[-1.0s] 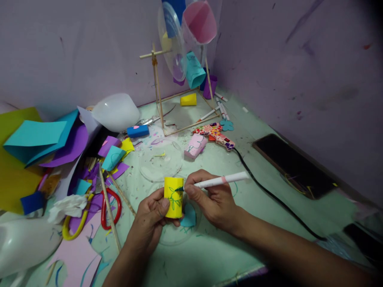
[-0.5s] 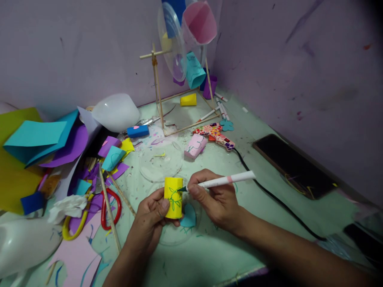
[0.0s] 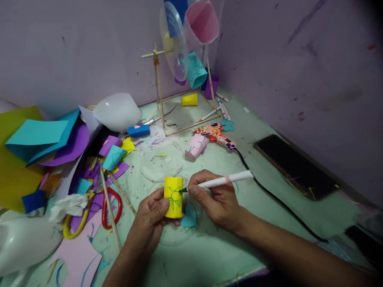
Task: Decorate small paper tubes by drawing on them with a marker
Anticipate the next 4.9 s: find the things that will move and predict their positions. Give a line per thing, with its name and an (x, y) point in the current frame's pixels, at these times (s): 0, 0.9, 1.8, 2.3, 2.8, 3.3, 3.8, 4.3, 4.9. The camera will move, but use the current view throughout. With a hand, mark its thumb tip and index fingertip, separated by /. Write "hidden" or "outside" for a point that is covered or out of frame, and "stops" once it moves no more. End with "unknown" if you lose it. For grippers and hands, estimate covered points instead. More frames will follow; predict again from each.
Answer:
yellow paper tube with green drawing and pink heart: (174, 197) (179, 193) (175, 190) (177, 189) (170, 187) (165, 188) stops
white marker with green tip: (218, 182) (206, 182) (200, 184) (202, 185) (206, 177) (228, 180) (206, 188) (205, 187) (213, 181)
left hand: (173, 200)/(179, 191) (184, 210)/(178, 186) (188, 203)/(181, 189) (190, 201)/(180, 186) (180, 199)/(177, 188) (174, 198)/(172, 189) stops
right hand: (191, 186)/(191, 193) (180, 186)/(183, 173) (178, 182)/(178, 172) (180, 186)/(182, 172) (185, 172)/(184, 165) (203, 173)/(194, 180) (179, 189)/(181, 192) (179, 188)/(182, 193) (188, 176)/(187, 180)

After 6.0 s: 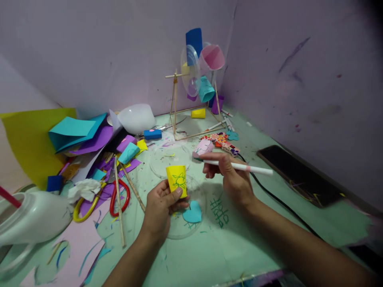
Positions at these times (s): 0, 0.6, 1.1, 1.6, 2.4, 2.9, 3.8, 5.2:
white marker with green tip: (236, 167) (218, 174) (216, 178) (214, 179) (212, 181) (218, 177) (224, 164) (220, 171)
left hand: (187, 188)/(181, 182) (189, 189)/(182, 180) (191, 187)/(183, 181) (190, 186)/(184, 181) (191, 185)/(184, 182) (190, 188)/(183, 182) (186, 190)/(184, 185) (192, 189)/(188, 188)
right hand: (216, 154)/(199, 157) (193, 175)/(194, 179) (191, 180)/(191, 183) (191, 180)/(190, 184) (188, 182)/(187, 185) (193, 177)/(194, 182) (201, 160)/(197, 156) (196, 172)/(196, 179)

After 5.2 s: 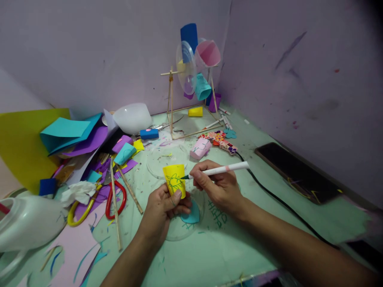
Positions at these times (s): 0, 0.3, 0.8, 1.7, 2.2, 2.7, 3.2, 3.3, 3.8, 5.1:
yellow paper tube with green drawing and pink heart: (175, 181) (175, 180) (175, 180) (177, 180) (176, 180) (176, 179) (181, 182) (182, 182) (181, 180) (185, 180)
white marker with green tip: (217, 171) (215, 171) (215, 170) (216, 172) (217, 170) (221, 164) (205, 168) (205, 167) (209, 165) (212, 168)
left hand: (189, 190)/(185, 188) (188, 191)/(184, 189) (188, 189)/(184, 188) (188, 191)/(186, 187) (189, 191)/(185, 187) (187, 190)/(183, 185) (193, 194)/(185, 183) (195, 195)/(186, 183) (192, 194)/(182, 183) (181, 189)/(192, 189)
right hand: (193, 172)/(192, 179) (192, 173)/(191, 179) (193, 171)/(193, 178) (192, 173)/(192, 179) (194, 170)/(193, 177) (201, 158)/(197, 154) (187, 172)/(188, 159) (188, 172)/(189, 158) (192, 165)/(193, 155) (192, 173)/(195, 159)

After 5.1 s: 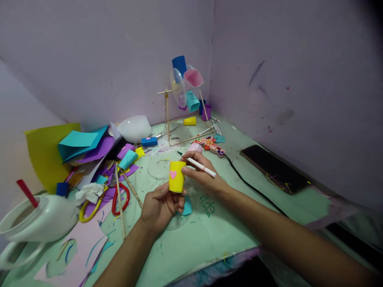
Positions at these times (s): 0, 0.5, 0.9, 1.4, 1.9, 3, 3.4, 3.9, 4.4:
white marker with green tip: (198, 165) (200, 164) (193, 169) (191, 172) (191, 173) (209, 164) (206, 167) stops
left hand: (174, 183)/(183, 184) (182, 189)/(183, 182) (183, 187)/(183, 179) (184, 189)/(179, 180) (183, 187)/(177, 180) (183, 184)/(178, 181) stops
right hand: (182, 169)/(185, 159) (185, 162)/(186, 159) (177, 179)/(180, 161) (177, 183)/(177, 165) (178, 183)/(176, 166) (190, 167)/(187, 172) (189, 168)/(187, 174) stops

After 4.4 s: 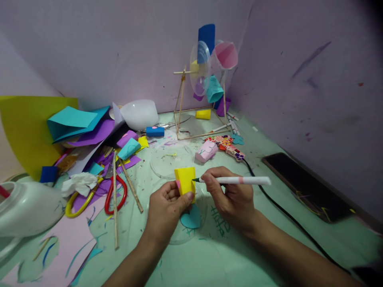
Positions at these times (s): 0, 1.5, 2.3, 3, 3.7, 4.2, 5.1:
white marker with green tip: (232, 180) (230, 180) (224, 182) (229, 173) stops

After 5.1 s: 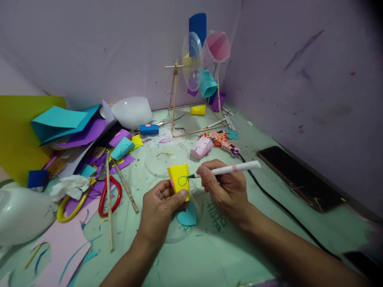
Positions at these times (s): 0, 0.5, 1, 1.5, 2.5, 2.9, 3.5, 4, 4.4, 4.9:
white marker with green tip: (224, 170) (224, 171) (223, 171) (222, 173) (220, 174) stops
right hand: (200, 170)/(197, 176) (199, 171)/(197, 177) (199, 172)/(195, 179) (198, 173)/(195, 181) (196, 176)/(194, 184) stops

